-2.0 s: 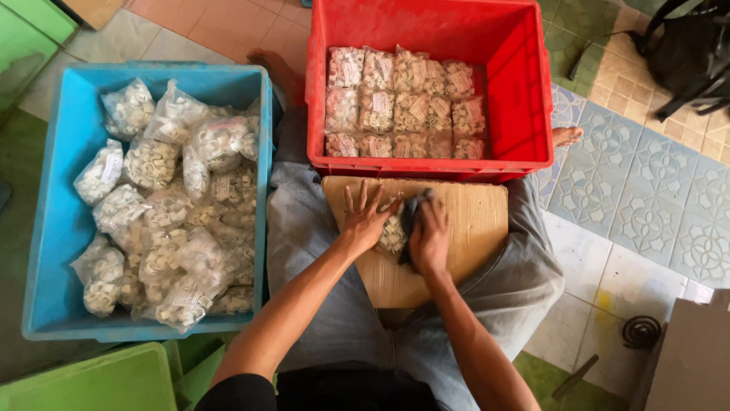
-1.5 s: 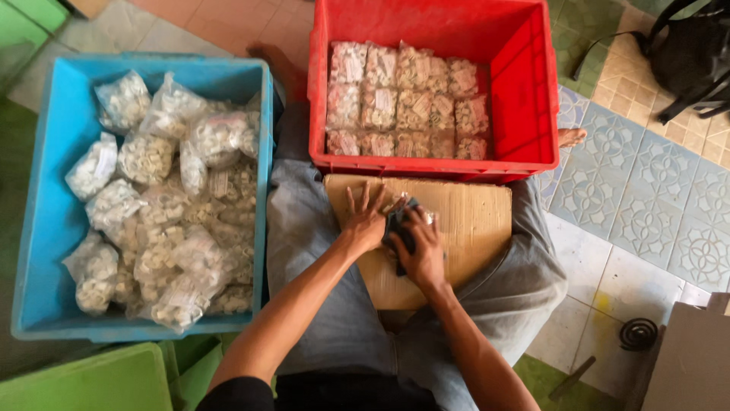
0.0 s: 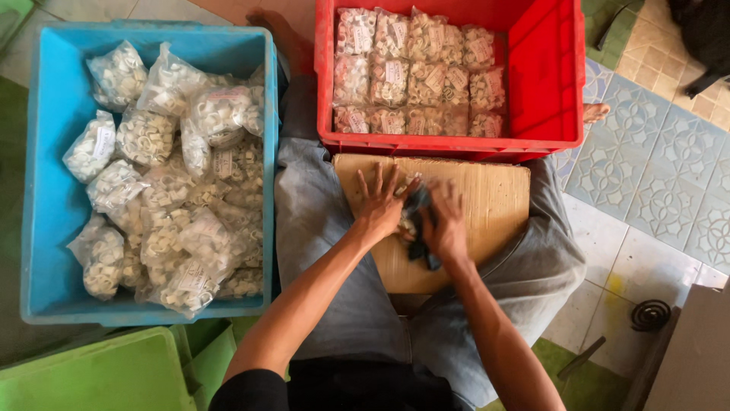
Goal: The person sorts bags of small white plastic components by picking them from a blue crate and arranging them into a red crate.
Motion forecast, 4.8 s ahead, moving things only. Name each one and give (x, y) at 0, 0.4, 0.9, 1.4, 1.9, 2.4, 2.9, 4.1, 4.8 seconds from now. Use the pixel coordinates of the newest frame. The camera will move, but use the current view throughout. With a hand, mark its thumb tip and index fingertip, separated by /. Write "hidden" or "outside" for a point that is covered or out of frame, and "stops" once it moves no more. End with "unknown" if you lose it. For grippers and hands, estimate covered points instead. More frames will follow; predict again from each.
dark cloth: (420, 223) (425, 218) (413, 222) (403, 249) (406, 244) (425, 245) (431, 209) (417, 214) (398, 247)
bag of white plastic parts: (407, 217) (407, 218) (408, 201) (420, 202) (422, 201) (402, 207) (403, 210) (395, 206) (405, 202)
left hand: (408, 241)/(417, 180) (406, 239)/(419, 179) (399, 218)/(414, 182) (401, 212)/(413, 180) (396, 211)/(411, 182) (388, 208)/(405, 185) (393, 233)/(403, 193) (395, 222)/(408, 181) (383, 219)/(406, 183)
right hand: (419, 208)/(429, 183) (432, 203)/(446, 180) (416, 221)/(429, 198) (402, 243)/(425, 221) (417, 224)/(438, 204) (436, 227)/(435, 212) (421, 189)/(422, 175) (430, 180)/(437, 165) (400, 235)/(403, 211)

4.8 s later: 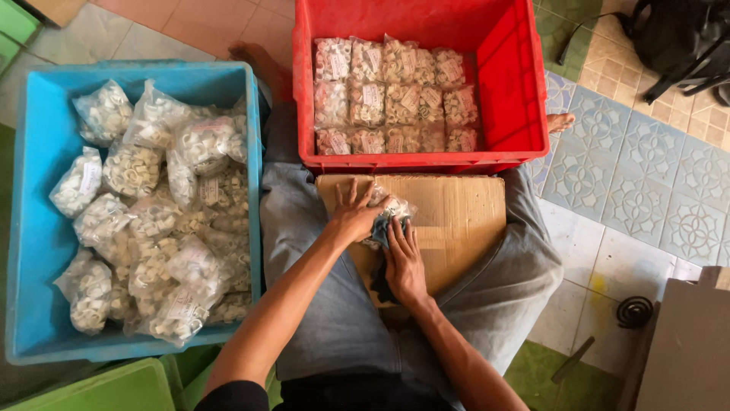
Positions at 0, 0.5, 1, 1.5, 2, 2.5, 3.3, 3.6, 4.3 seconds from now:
dark cloth: (384, 260) (381, 257) (392, 256) (400, 228) (395, 240) (384, 262) (419, 254) (434, 240) (434, 240)
bag of white plastic parts: (389, 217) (386, 214) (386, 210) (379, 221) (380, 220) (384, 218) (386, 225) (373, 217) (390, 221)
left hand: (370, 234)/(389, 198) (368, 227)/(387, 197) (376, 220)/(376, 196) (378, 213)/(390, 212) (373, 217)/(387, 207) (365, 246)/(387, 201) (368, 215)/(372, 196) (360, 218)/(350, 204) (362, 243)/(385, 196)
right hand: (385, 248)/(387, 225) (382, 244)/(383, 222) (375, 262)/(404, 219) (398, 195)/(407, 177) (394, 210)/(402, 193) (386, 238)/(399, 218) (415, 221)/(425, 198) (371, 254)/(382, 207) (390, 256)/(409, 186)

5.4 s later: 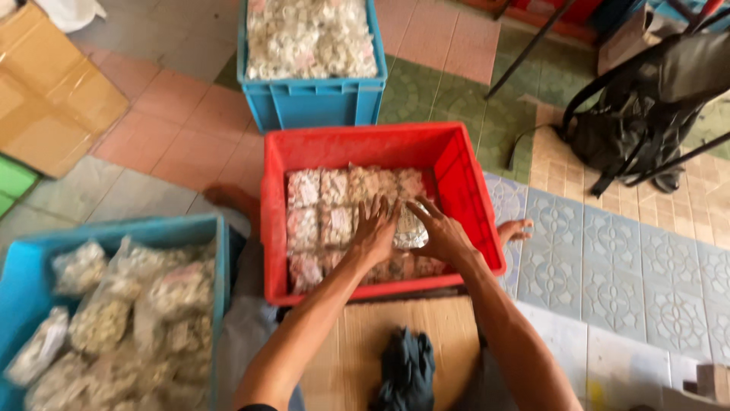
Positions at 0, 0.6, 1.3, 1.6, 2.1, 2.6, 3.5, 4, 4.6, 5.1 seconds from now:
bag of white plastic parts: (408, 226) (399, 176) (400, 186) stops
left hand: (405, 259)/(400, 199) (393, 192)/(391, 162) (384, 196)/(387, 186) (380, 210)/(387, 191) (326, 272)/(327, 260) (211, 373)/(198, 352) outside outside outside (105, 340)/(77, 327)
right hand: (412, 253)/(403, 203) (404, 196)/(399, 159) (393, 211)/(388, 185) (388, 222)/(387, 192) (328, 271)/(321, 251) (194, 379)/(182, 348) outside outside (159, 394)/(151, 349) (78, 317)/(74, 283)

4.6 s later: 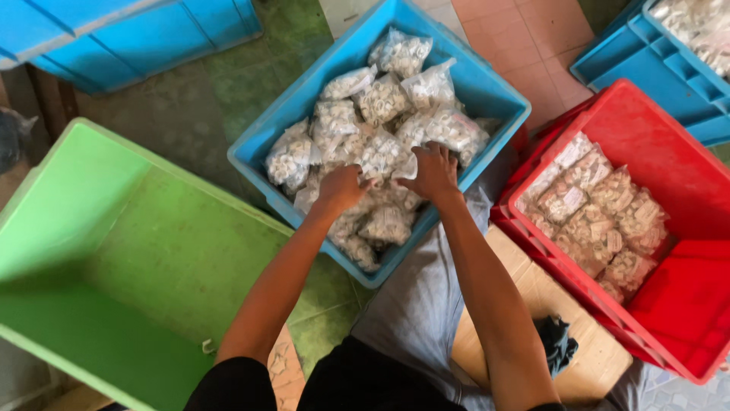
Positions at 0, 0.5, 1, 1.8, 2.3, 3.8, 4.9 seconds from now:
bag of white plastic parts: (430, 87) (430, 87) (430, 87) (430, 87) (411, 108) (450, 66) (456, 82)
left hand: (372, 181)/(360, 175) (391, 114)/(384, 89) (394, 114)/(386, 60) (390, 189)/(379, 131) (402, 96)/(380, 89) (391, 96)/(391, 72) (388, 107)/(391, 71)
right hand: (397, 182)/(414, 149) (405, 84)/(421, 58) (402, 60)/(427, 72) (398, 147)/(403, 141) (427, 92)/(434, 85) (416, 62)/(410, 45) (388, 75)/(410, 66)

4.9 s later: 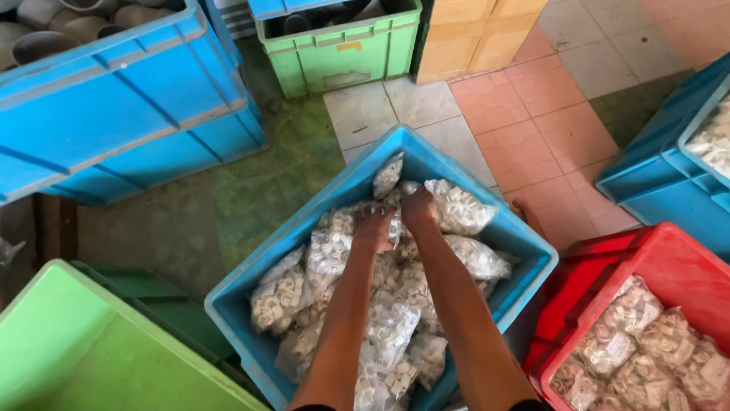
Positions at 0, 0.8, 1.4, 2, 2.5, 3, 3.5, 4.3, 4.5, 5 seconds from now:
bag of white plastic parts: (389, 225) (401, 265) (416, 376) outside outside outside outside outside outside outside
left hand: (391, 248)/(395, 209) (391, 284)/(401, 243) (402, 409)/(414, 350) outside/(403, 375) outside outside outside outside outside outside
right hand: (393, 204)/(416, 194) (407, 271)/(410, 248) (435, 394)/(429, 368) outside/(435, 397) outside outside outside outside outside outside

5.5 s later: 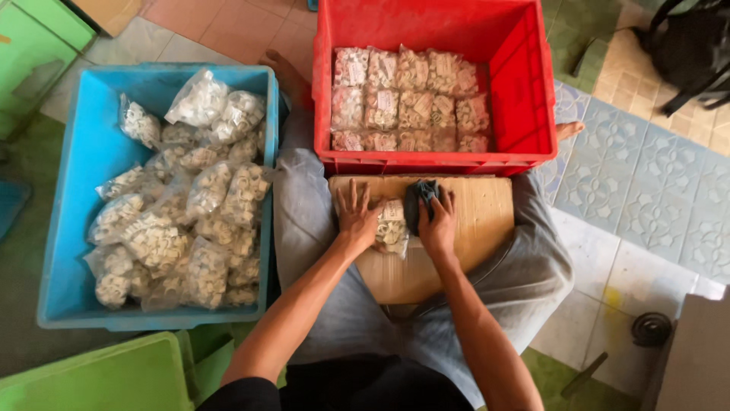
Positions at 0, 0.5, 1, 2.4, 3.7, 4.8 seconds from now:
dark cloth: (421, 202) (415, 202) (414, 193) (418, 239) (403, 221) (400, 236)
bag of white plastic parts: (390, 226) (391, 231) (390, 227) (394, 219) (388, 221) (388, 211)
left hand: (383, 255)/(386, 200) (387, 256)/(387, 203) (387, 251)/(384, 199) (372, 212)/(386, 190) (380, 220)/(395, 205) (377, 245)/(387, 192)
right hand: (420, 201)/(426, 194) (409, 203)/(415, 195) (408, 195)/(415, 189) (400, 251)/(417, 230) (403, 199)/(410, 186) (410, 213)/(413, 194)

